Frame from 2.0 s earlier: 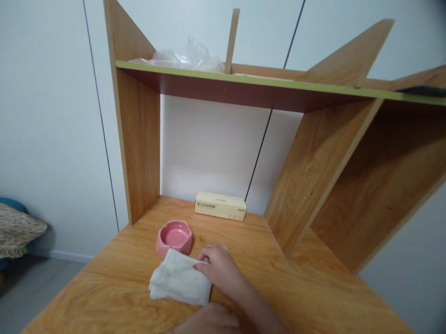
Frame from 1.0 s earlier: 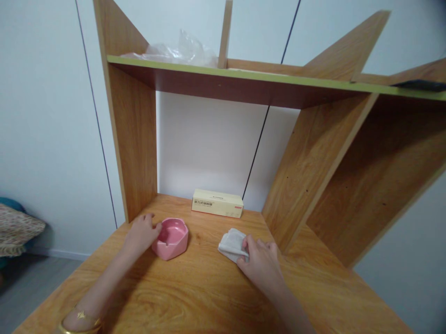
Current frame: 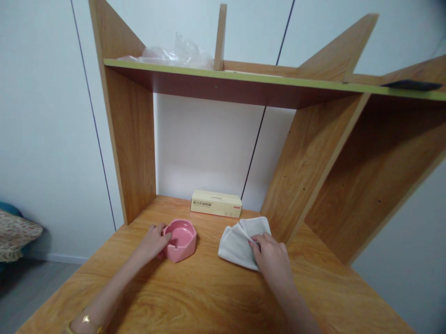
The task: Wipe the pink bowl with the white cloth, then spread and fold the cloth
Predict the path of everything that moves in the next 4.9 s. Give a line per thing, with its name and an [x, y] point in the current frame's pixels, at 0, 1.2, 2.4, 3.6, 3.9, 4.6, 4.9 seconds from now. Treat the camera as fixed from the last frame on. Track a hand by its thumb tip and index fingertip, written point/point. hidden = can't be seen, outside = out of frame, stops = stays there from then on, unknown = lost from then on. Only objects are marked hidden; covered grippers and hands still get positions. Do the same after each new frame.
pink bowl: [179, 240] [192, 249] [209, 265] [212, 261] [215, 252] [213, 249] [212, 249]
white cloth: [244, 243] [234, 246] [249, 254] [253, 257] [256, 259] stops
left hand: [168, 233]/[170, 233] [182, 238]/[187, 236] [207, 260]/[209, 235] [210, 278]/[212, 235] [215, 276]/[201, 229] [212, 271]/[204, 236] [211, 270]/[205, 235]
right hand: [254, 241]/[251, 244] [240, 242]/[238, 244] [224, 256]/[224, 239] [228, 254]/[228, 237] [231, 251]/[228, 237] [229, 248]/[229, 241] [230, 248]/[230, 242]

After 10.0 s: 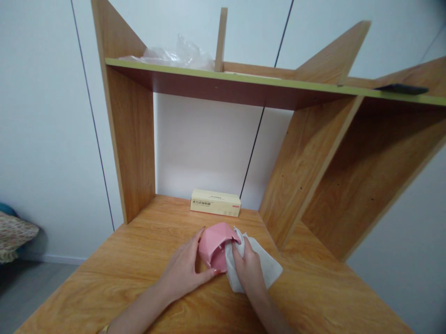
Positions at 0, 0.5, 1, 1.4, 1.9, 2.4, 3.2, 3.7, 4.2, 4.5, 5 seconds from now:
pink bowl: [217, 247] [212, 257] [215, 247] [215, 251] [215, 247] [216, 248] [216, 253] [212, 250] [204, 240] [200, 235] [198, 233]
white cloth: [259, 257] [257, 257] [258, 257] [259, 258] [258, 255] [260, 258] [259, 259] [257, 257] [242, 267] [244, 267] [232, 283]
left hand: [214, 270]/[205, 231] [209, 269]/[208, 236] [211, 268]/[205, 234] [209, 267]/[205, 231] [211, 270]/[206, 234] [212, 268]/[204, 230] [210, 269]/[208, 233] [207, 251]/[204, 248] [194, 235]/[195, 250] [188, 231]/[194, 241] [185, 229]/[192, 239]
right hand: [235, 246]/[232, 235] [229, 251]/[226, 238] [234, 245]/[232, 237] [233, 247]/[231, 236] [234, 244]/[231, 238] [235, 246]/[233, 234] [233, 247]/[229, 240] [231, 244]/[230, 241] [251, 244]/[250, 237] [260, 248]/[256, 251] [243, 248]/[243, 258]

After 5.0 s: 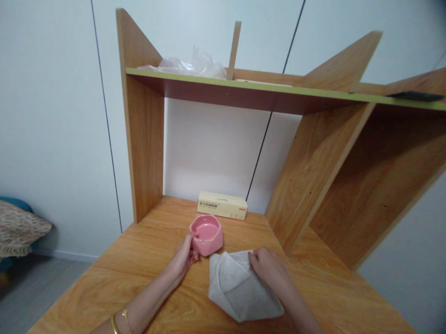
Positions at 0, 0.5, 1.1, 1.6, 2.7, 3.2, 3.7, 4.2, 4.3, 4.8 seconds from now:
pink bowl: [206, 235] [212, 239] [267, 241] [270, 249] stops
white cloth: [242, 285] [240, 289] [240, 289] [240, 289] [238, 285] [226, 280] [214, 283] [211, 283] stops
left hand: [194, 231]/[200, 241] [202, 235]/[204, 248] [206, 235]/[213, 249] [212, 242]/[214, 254] [221, 272]/[220, 269] [192, 274]/[200, 264] [188, 249]/[186, 250] [178, 253]/[176, 250] [181, 252]/[175, 251] [181, 256]/[172, 250]
right hand: [251, 252]/[251, 262] [225, 236]/[221, 230] [283, 243]/[275, 245] [285, 250]/[278, 254] [248, 271]/[249, 284] [241, 273]/[233, 271] [246, 274]/[236, 267] [256, 271]/[249, 255] [255, 269]/[248, 254] [252, 268]/[246, 265]

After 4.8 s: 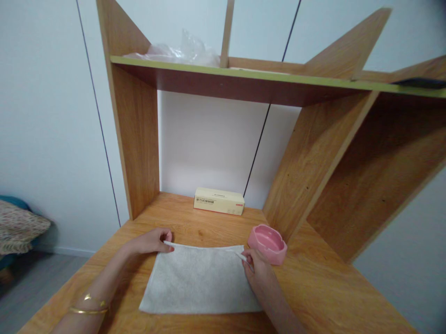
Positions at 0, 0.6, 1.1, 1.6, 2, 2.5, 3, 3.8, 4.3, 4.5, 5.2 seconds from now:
left hand: [175, 252]/[167, 246] [174, 251]/[166, 251] [174, 246]/[164, 249] [175, 240]/[161, 247] [171, 246]/[162, 249] [175, 242]/[163, 247] [173, 243]/[163, 247] [173, 243]/[162, 247] [172, 244]/[161, 247] [171, 244]/[161, 247] [163, 245]/[162, 248]
right hand: [247, 263]/[241, 260] [246, 264]/[239, 261] [246, 258]/[239, 250] [245, 255]/[238, 248] [244, 251]/[238, 249] [243, 253]/[237, 249] [243, 255]/[235, 251] [243, 254]/[235, 252] [244, 252]/[237, 248] [245, 249]/[241, 241] [245, 251]/[242, 240]

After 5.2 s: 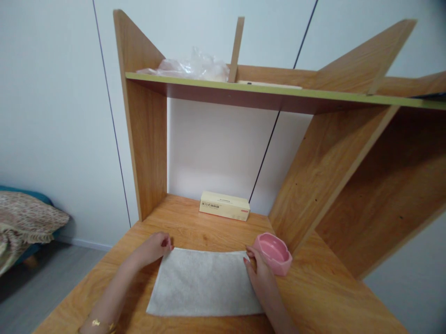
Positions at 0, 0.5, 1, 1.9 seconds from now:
left hand: [170, 249]/[169, 251] [178, 259]/[179, 259] [185, 259]/[181, 263] [181, 262]/[180, 261]
right hand: [249, 260]/[246, 248] [249, 269]/[242, 254] [248, 267]/[240, 253] [247, 269]/[236, 257]

